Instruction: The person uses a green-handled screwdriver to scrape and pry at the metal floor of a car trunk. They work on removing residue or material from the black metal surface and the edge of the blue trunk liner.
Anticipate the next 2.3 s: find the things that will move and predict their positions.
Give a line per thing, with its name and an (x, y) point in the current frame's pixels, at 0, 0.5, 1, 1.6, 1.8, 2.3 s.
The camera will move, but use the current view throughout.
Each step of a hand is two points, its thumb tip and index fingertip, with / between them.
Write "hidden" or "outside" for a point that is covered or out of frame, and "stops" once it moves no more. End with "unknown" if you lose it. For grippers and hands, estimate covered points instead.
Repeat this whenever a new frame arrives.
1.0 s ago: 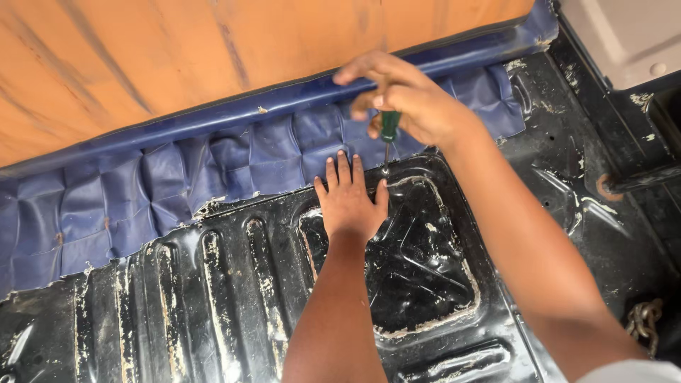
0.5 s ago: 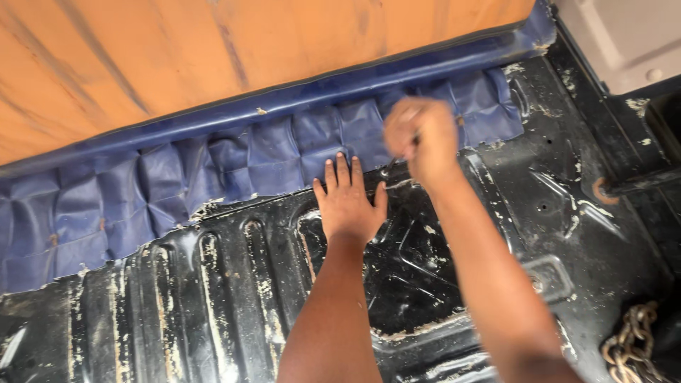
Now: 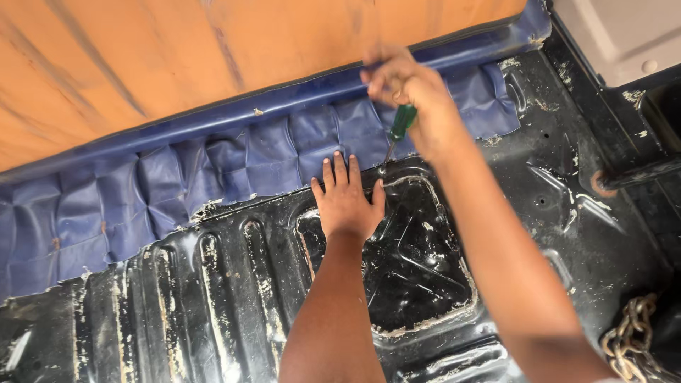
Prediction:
green-handled screwdriver: (399, 130) (445, 163) outside outside outside outside
left hand: (378, 183)/(349, 156) (377, 182)/(347, 156) (364, 192)/(342, 172) (339, 207)/(305, 189) (329, 188)/(301, 183) (313, 189)/(305, 187)
right hand: (393, 99)/(386, 105) (493, 136)/(484, 146) outside outside outside outside

